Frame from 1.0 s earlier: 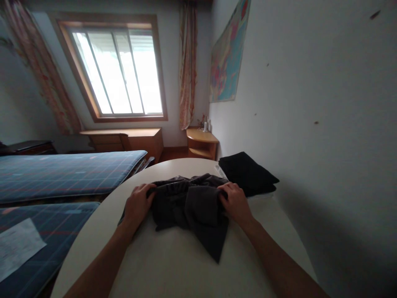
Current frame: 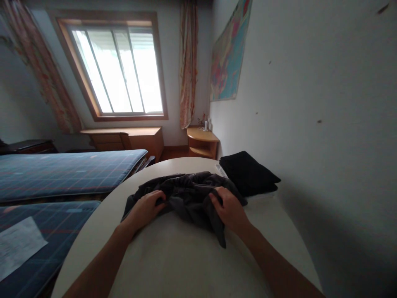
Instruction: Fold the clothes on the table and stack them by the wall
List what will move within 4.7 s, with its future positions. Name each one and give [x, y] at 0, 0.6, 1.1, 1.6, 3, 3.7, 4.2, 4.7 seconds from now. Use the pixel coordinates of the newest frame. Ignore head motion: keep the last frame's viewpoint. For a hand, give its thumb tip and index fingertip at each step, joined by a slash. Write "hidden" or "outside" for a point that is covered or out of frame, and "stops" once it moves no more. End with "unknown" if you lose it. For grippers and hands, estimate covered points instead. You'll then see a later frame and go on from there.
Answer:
dark grey printed T-shirt: [186, 201] [186, 202] [188, 200] [185, 204] [187, 197] [189, 206] [187, 225] [191, 235]
left hand: [164, 203]/[165, 202] [150, 189]/[140, 193] [136, 179]/[130, 177] [139, 188]/[136, 182] [173, 197]/[177, 195] [174, 234]/[173, 233] [179, 261]/[185, 259] [160, 225]/[166, 215]
right hand: [212, 194]/[211, 196] [232, 185]/[238, 173] [246, 183]/[241, 174] [233, 189]/[229, 187] [205, 211]/[208, 204] [214, 220]/[212, 219] outside [230, 234]/[219, 236]

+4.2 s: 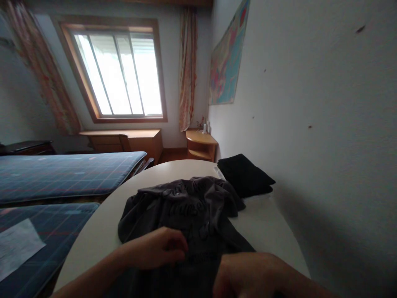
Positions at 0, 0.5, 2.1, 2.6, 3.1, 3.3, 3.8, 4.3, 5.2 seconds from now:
dark grey printed T-shirt: [186, 225] [190, 235] [185, 220] [183, 222] [184, 225] [181, 225] [181, 223] [179, 221] [184, 224]
left hand: [179, 260]/[184, 258] [160, 226]/[166, 216] [157, 178]/[154, 174] [143, 198]/[134, 197] [116, 196]/[118, 197] [112, 193]/[110, 194] [134, 199]/[139, 194] [139, 216]/[140, 211] [124, 209]/[123, 201]
right hand: outside [228, 234]/[217, 237] [200, 179]/[198, 170] [189, 205]/[190, 196] [179, 233]/[178, 214] [181, 231]/[180, 214] [196, 210]/[192, 211] [201, 204]/[197, 205] [152, 296]/[154, 277]

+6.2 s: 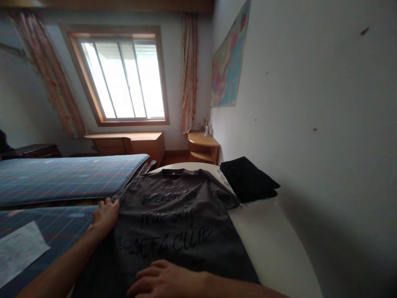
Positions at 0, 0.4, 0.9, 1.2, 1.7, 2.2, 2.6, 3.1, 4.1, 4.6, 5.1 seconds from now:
dark grey printed T-shirt: [169, 236] [173, 233] [173, 231] [173, 231] [172, 231] [171, 230] [171, 231] [167, 233] [176, 233] [176, 231] [180, 227]
left hand: [115, 207]/[117, 206] [169, 203]/[166, 194] unknown

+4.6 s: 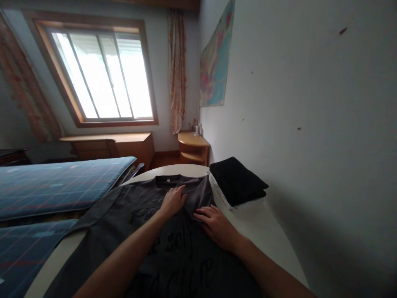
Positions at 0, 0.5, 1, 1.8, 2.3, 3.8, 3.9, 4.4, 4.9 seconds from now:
dark grey printed T-shirt: [161, 244] [166, 239] [164, 237] [162, 237] [167, 235] stops
left hand: [185, 195]/[186, 186] [181, 190]/[180, 190] [184, 196]/[184, 190] [185, 198]/[185, 190] [183, 200]/[180, 190] [178, 194]/[179, 193] [176, 193]/[176, 191] [180, 192]/[183, 189] [180, 192]/[184, 190]
right hand: [202, 223]/[193, 216] [208, 223]/[199, 203] [203, 203]/[203, 196] [203, 176]/[201, 175] [193, 176]/[193, 178] [196, 179]/[201, 172] [197, 181]/[204, 173] [196, 187]/[199, 182] [195, 223]/[194, 219]

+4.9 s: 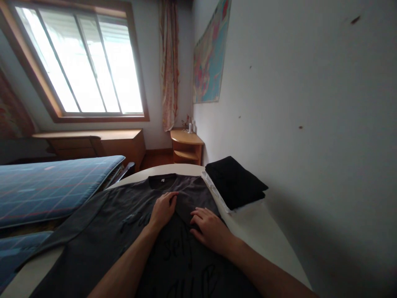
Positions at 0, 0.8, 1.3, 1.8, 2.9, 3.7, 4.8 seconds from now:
dark grey printed T-shirt: [158, 244] [160, 245] [160, 245] [162, 249] [162, 249] [135, 254] [139, 255]
left hand: [175, 197]/[179, 194] [186, 210]/[187, 198] [188, 211]/[190, 198] [193, 210]/[197, 204] [203, 189]/[204, 184] [168, 202]/[172, 192] [188, 199]/[191, 199]
right hand: [192, 232]/[191, 227] [193, 226]/[191, 211] [206, 216]/[206, 205] [223, 220]/[223, 222] [216, 226]/[211, 209] outside/[172, 268] [205, 272]/[209, 271]

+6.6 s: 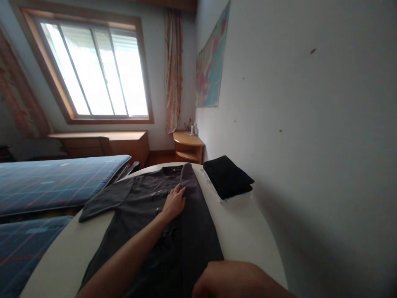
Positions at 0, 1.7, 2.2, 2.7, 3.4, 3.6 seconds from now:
dark grey printed T-shirt: [155, 228] [169, 230] stops

